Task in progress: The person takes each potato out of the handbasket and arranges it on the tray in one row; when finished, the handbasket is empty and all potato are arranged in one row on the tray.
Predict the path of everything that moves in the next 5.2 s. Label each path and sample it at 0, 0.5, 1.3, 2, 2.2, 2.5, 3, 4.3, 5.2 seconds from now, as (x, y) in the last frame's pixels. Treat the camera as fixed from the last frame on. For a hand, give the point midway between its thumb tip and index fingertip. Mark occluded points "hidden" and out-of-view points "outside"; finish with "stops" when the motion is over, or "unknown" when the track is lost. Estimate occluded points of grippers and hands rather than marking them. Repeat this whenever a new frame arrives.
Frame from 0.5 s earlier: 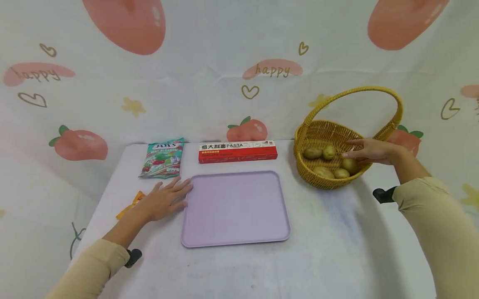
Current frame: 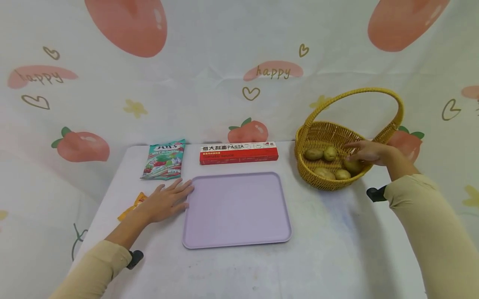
round yellow potato: (351, 165) (347, 164) (345, 161) (324, 158) (307, 164) (276, 173) (231, 184) (202, 184) (206, 185)
right hand: (346, 155) (343, 160) (344, 157) (325, 155) (307, 160) (275, 170) (227, 181) (197, 183) (268, 173)

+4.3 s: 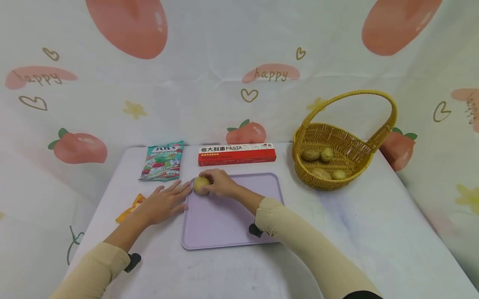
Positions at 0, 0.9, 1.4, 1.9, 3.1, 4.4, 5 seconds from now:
small yellow potato: (339, 174) (339, 174) (339, 174) (339, 174) (337, 174) (307, 169) (255, 182)
right hand: (196, 184) (267, 173) (324, 159) (336, 162) (335, 174) (303, 171) (250, 183)

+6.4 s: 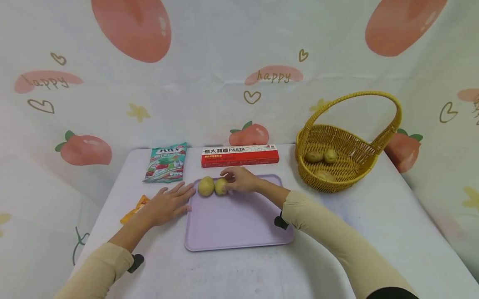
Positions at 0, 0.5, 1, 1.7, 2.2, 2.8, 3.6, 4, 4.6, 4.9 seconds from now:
small spotted yellow potato: (330, 156) (330, 156) (330, 156) (330, 156) (330, 156) (330, 157) (328, 151) (318, 161) (264, 178) (248, 182)
right hand: (219, 184) (246, 185) (303, 167) (326, 155) (331, 148) (329, 150) (328, 148) (315, 159) (262, 177) (245, 180)

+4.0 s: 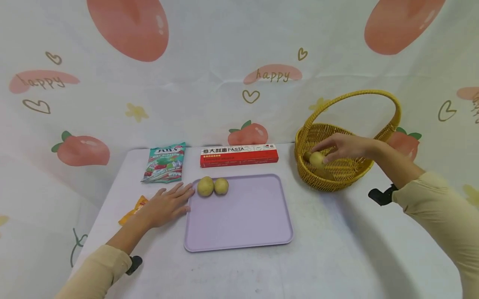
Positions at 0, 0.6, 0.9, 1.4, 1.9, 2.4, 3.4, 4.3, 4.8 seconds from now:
small spotted yellow potato: (317, 160) (263, 178) (247, 181) (237, 183) stops
right hand: (315, 158) (261, 177) (245, 180) (234, 181) (235, 183) (264, 183) (319, 166) (320, 174) (319, 174)

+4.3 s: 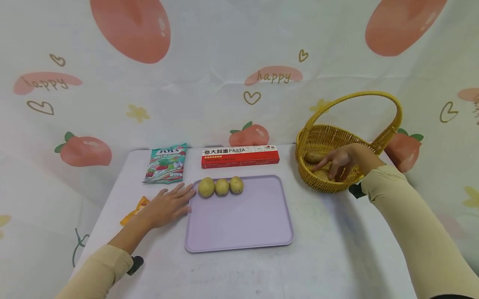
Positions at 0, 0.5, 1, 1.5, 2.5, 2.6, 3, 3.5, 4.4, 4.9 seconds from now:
large tan potato: (323, 176) (323, 175) (324, 170) (304, 163) (251, 182) stops
right hand: (321, 175) (320, 175) (322, 167) (300, 163) (249, 180) (248, 180) (249, 180) (272, 176) (316, 146) (318, 149)

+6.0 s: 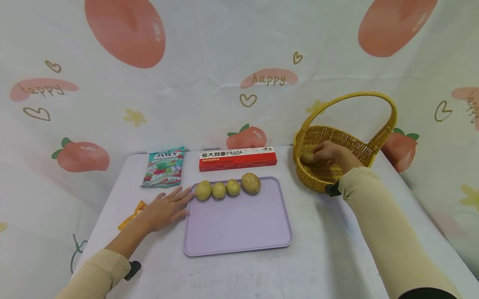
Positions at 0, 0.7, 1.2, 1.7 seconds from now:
oval brownish potato: (309, 159) (320, 155) (311, 159) (276, 181)
right hand: (312, 156) (321, 153) (311, 159) (276, 182)

